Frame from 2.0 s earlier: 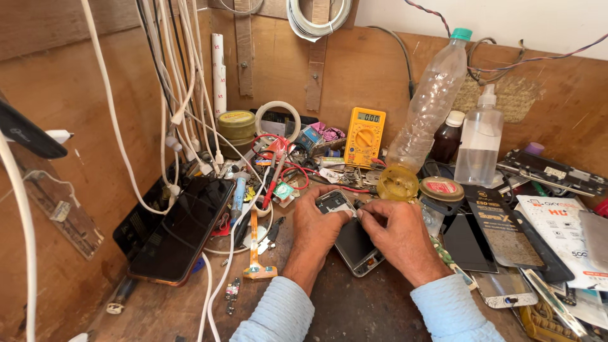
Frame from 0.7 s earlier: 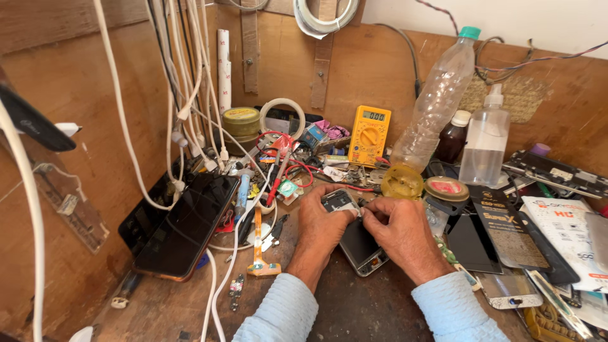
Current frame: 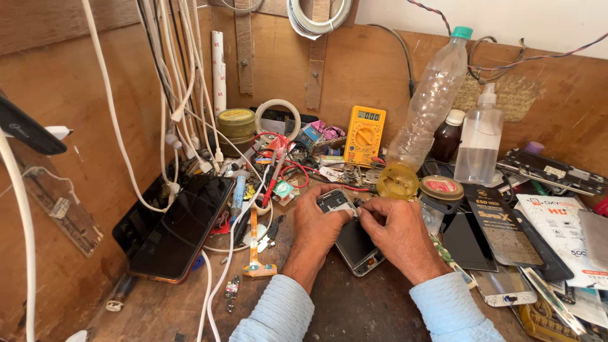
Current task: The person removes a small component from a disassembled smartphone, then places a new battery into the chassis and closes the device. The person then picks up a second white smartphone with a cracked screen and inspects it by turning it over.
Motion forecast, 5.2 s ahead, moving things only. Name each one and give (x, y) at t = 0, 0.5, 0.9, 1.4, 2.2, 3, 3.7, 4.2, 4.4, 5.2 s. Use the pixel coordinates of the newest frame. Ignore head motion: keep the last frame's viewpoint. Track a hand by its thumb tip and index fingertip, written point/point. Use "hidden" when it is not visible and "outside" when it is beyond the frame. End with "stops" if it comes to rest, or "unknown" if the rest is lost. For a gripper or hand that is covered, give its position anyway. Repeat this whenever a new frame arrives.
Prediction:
left hand: (351, 213)/(340, 190) (350, 212)/(336, 187) (351, 213)/(335, 186) (353, 213)/(336, 186) (349, 211)/(332, 189) (349, 211)/(332, 185) (346, 210)/(330, 188) (347, 203)/(336, 185) stops
right hand: (362, 214)/(364, 211) (362, 215)/(365, 212) (363, 215)/(364, 213) (361, 215)/(363, 214) (359, 216)/(360, 213) (359, 213)/(360, 212) (356, 216)/(358, 213) (369, 202)/(362, 203) stops

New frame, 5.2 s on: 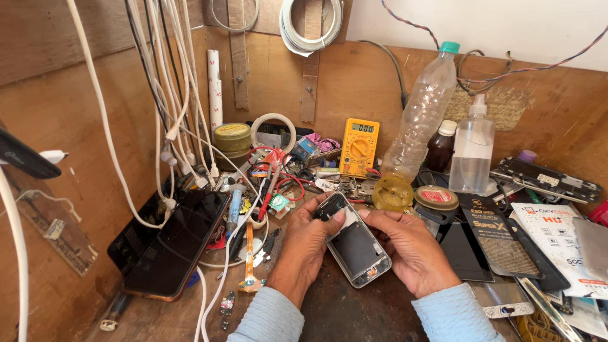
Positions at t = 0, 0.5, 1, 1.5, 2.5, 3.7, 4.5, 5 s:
right hand: (367, 213)/(358, 215) (367, 213)/(358, 213) (366, 215)/(357, 215) (375, 212)/(363, 213) (367, 217)/(371, 213) stops

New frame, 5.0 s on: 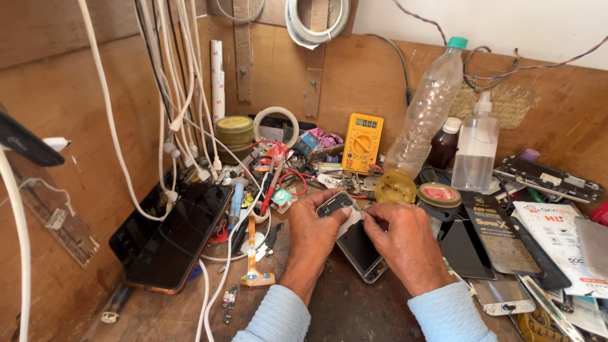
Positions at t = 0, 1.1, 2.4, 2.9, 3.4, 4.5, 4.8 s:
disassembled smartphone chassis: (353, 237) (348, 229) (349, 229) (357, 229) (361, 232) (359, 225) (350, 226)
left hand: (348, 210)/(342, 193) (335, 204)/(332, 186) (336, 203)/(332, 186) (341, 204)/(337, 184) (343, 206)/(339, 186) (339, 195)/(337, 187) (335, 200)/(332, 186)
right hand: (366, 220)/(371, 214) (362, 216)/(359, 204) (363, 212)/(363, 202) (372, 203)/(362, 205) (373, 205)/(363, 207) (383, 216)/(379, 214) (380, 216)/(379, 215)

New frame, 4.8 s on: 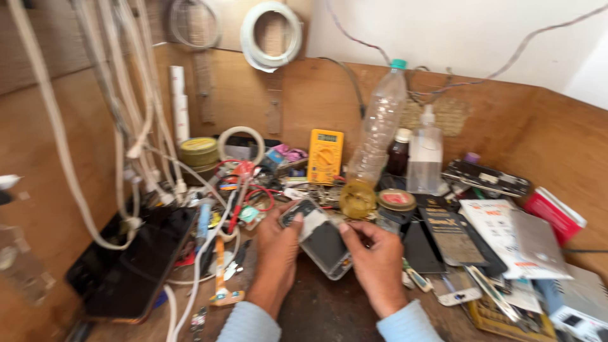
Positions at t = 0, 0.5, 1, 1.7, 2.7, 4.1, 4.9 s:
disassembled smartphone chassis: (318, 238) (315, 245) (315, 246) (319, 243) (324, 245) (323, 257) (323, 257)
display panel with copper-coloured back: (421, 248) (421, 248) (421, 248) (421, 248) (433, 236) (345, 219) (336, 226)
white-framed phone front glass: (453, 286) (453, 286) hidden hidden hidden (368, 256) (345, 253)
black screen protector package: (448, 232) (448, 232) (448, 232) (448, 232) (471, 219) (465, 218) (465, 218)
left hand: (302, 215)/(299, 201) (292, 220)/(291, 209) (296, 220)/(288, 210) (302, 219)/(296, 209) (305, 213)/(292, 203) (318, 207)/(319, 199) (316, 208)/(315, 201)
right hand: (345, 226)/(345, 225) (367, 220)/(366, 215) (410, 259)/(419, 254) (404, 255)/(443, 241) (415, 261)/(452, 247) (384, 225)/(349, 229) (371, 271)/(376, 253)

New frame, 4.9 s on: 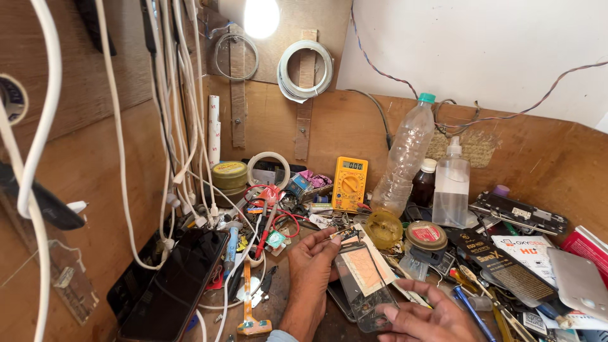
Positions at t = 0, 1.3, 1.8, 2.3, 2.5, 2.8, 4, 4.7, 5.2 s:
display panel with copper-coloured back: (364, 263) (378, 274) (374, 278) (363, 262) (360, 259) (357, 260) (375, 259) (352, 248) (349, 249)
white-framed phone front glass: (367, 287) (397, 230) (433, 230) (413, 263) (388, 268) (378, 265) (393, 267) (366, 262) (359, 263)
left hand: (338, 237)/(336, 230) (366, 262)/(355, 234) (367, 249)/(371, 236) (349, 236)/(357, 220) (338, 228)/(345, 219) (334, 225)/(347, 220) (357, 251)/(353, 238) (332, 243)/(328, 241) (335, 246)/(319, 222)
right hand: (394, 307)/(398, 287) (428, 226)/(420, 227) (475, 215)/(475, 230) (431, 268)/(433, 286) (412, 277)/(412, 291) (406, 283)/(412, 289) (403, 262)/(393, 266) (346, 279)/(380, 242) (348, 283)/(377, 248)

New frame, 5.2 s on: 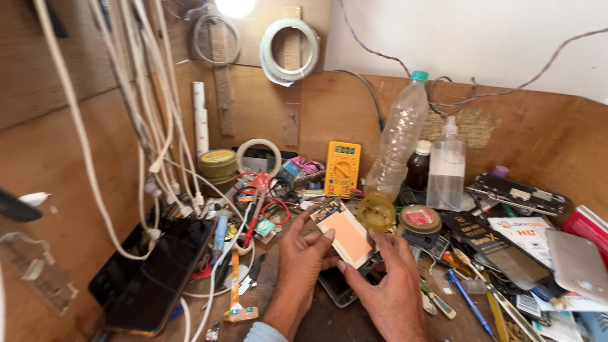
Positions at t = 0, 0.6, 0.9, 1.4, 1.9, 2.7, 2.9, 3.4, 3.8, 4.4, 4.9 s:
disassembled smartphone chassis: (336, 283) (336, 283) (336, 283) (336, 283) (336, 283) (336, 283) (336, 283) (336, 283) (336, 283) (336, 283) (334, 271)
display panel with copper-coloured back: (344, 234) (348, 234) (348, 234) (343, 232) (345, 233) (348, 231) (348, 232) (354, 235) (359, 237) (376, 235) (371, 242)
white-framed phone front glass: (356, 247) (359, 245) (360, 246) (355, 244) (357, 245) (359, 243) (360, 244) (360, 247) (365, 249) (379, 245) (375, 252)
left hand: (332, 231)/(317, 207) (336, 233)/(320, 204) (336, 232)/(319, 207) (329, 230)/(314, 204) (329, 230)/(317, 204) (333, 231)/(318, 205) (333, 232)/(319, 206) (337, 233)/(329, 202) (343, 231)/(334, 212) (316, 230)/(305, 211) (332, 266)/(296, 234)
right hand: (345, 267)/(373, 231) (351, 263)/(376, 232) (350, 262)/(377, 231) (349, 264)/(378, 236) (350, 266)/(380, 239) (353, 265)/(384, 238) (353, 266)/(385, 238) (372, 245)/(374, 236) (370, 248)/(368, 245) (381, 241)/(374, 237) (376, 246)/(372, 245)

